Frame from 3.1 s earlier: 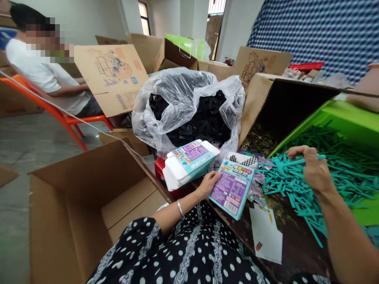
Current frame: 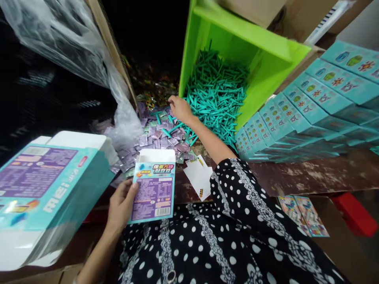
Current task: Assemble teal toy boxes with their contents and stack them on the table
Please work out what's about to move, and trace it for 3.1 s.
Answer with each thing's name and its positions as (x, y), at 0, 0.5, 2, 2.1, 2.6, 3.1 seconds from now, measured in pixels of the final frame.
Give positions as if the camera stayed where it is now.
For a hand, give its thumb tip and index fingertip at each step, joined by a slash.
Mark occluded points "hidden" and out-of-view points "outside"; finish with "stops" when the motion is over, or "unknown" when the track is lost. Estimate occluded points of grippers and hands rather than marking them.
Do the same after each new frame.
teal toy box with purple label: (153, 191) (152, 190) (167, 197) (167, 199) (170, 201) (170, 202)
left hand: (139, 181)/(138, 181) (137, 180)/(140, 181) (154, 192)/(137, 169) (156, 189)/(145, 170) (149, 171)/(146, 172) (162, 171)/(159, 170)

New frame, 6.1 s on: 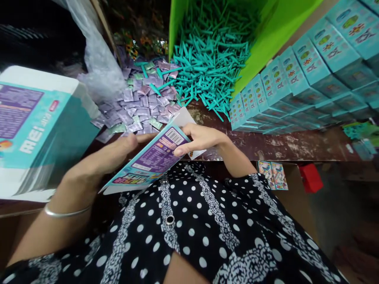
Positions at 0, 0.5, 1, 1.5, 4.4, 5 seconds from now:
teal toy box with purple label: (152, 158) (151, 154) (166, 131) (163, 147) (127, 171) (140, 156)
white pattern card: hidden hidden hidden hidden (189, 116) (184, 126)
left hand: (156, 138)/(168, 144) (154, 130)/(163, 135) (146, 114)/(124, 100) unknown
right hand: (172, 160)/(172, 155) (168, 152)/(167, 144) (185, 108)/(180, 85) (174, 116)/(174, 122) (187, 115)/(185, 117) (179, 122)/(178, 118)

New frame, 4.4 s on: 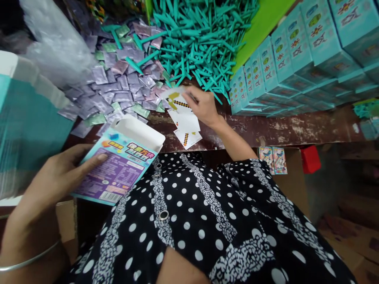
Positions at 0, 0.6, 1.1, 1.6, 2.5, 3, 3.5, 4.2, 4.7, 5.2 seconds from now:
teal toy box with purple label: (117, 166) (128, 149) (129, 145) (134, 139) (131, 129) (122, 124) (122, 125) (124, 127) (112, 124) (112, 121)
white pattern card: (178, 99) (175, 112) (180, 112) stops
small pastel sachet: hidden hidden hidden (163, 78) (129, 70) hidden hidden hidden hidden hidden
black plastic grid plate: hidden hidden hidden hidden hidden hidden hidden outside (84, 48) (113, 80)
left hand: (112, 155)/(105, 153) (117, 137)/(114, 137) (120, 133)/(113, 137) (123, 125)/(121, 128) (115, 115)/(117, 119) (99, 110)/(112, 119) (97, 110)/(112, 119) (100, 112)/(113, 119) (83, 111)/(101, 118) (79, 116)/(92, 118)
right hand: (176, 98)/(175, 101) (170, 107)/(169, 103) (170, 108)/(165, 105) (160, 79)/(159, 85) (120, 49)/(121, 50) unknown

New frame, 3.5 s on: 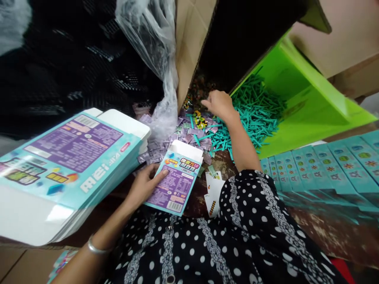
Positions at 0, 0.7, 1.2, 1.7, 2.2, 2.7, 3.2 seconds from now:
teal toy box with purple label: (175, 181) (174, 183) (170, 180) (173, 178) (176, 174) (187, 186) (189, 191)
black plastic grid plate: hidden (121, 86) (183, 132) (189, 152) hidden hidden hidden
clear bag of colorful beads: hidden hidden hidden (198, 118) (197, 114) (209, 146) hidden
left hand: (170, 169)/(165, 171) (168, 169)/(166, 171) (165, 170)/(160, 169) (162, 174)/(157, 169) (164, 176)/(157, 166) (179, 180)/(171, 174) (182, 188)/(171, 173)

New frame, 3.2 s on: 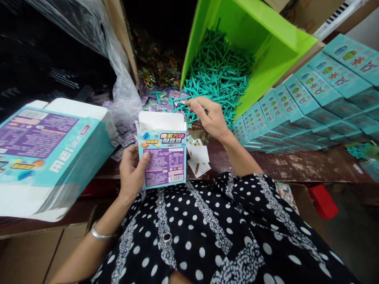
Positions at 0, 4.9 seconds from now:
teal toy box with purple label: (33, 142) (152, 173)
left hand: (150, 152)/(143, 146) (163, 166)/(161, 157)
right hand: (183, 111)/(176, 112) (165, 173)/(168, 166)

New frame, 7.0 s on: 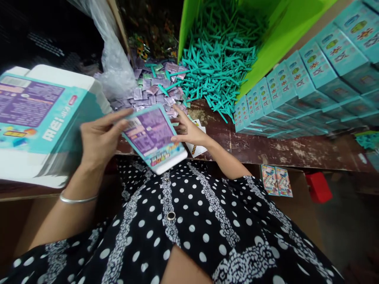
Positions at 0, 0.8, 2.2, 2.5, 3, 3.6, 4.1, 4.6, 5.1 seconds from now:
teal toy box with purple label: (154, 137) (132, 169) (137, 159) (143, 155) (132, 144) (134, 152) (139, 149) (144, 143) (143, 140)
white paper sheet: (202, 142) (197, 137) (174, 121) (169, 124) hidden hidden hidden hidden hidden
small pale green sachet: hidden hidden hidden hidden (188, 119) (192, 114) (210, 111) hidden hidden
teal plastic stick: hidden hidden hidden hidden hidden hidden (213, 115) (167, 86) hidden
right hand: (169, 140)/(164, 109) (194, 145)/(193, 126) (176, 114)/(182, 125) (175, 115)/(182, 128) (196, 122)/(202, 126) (196, 115)/(195, 113) (207, 114)/(213, 116) (158, 109)/(152, 106) (94, 58)/(87, 62)

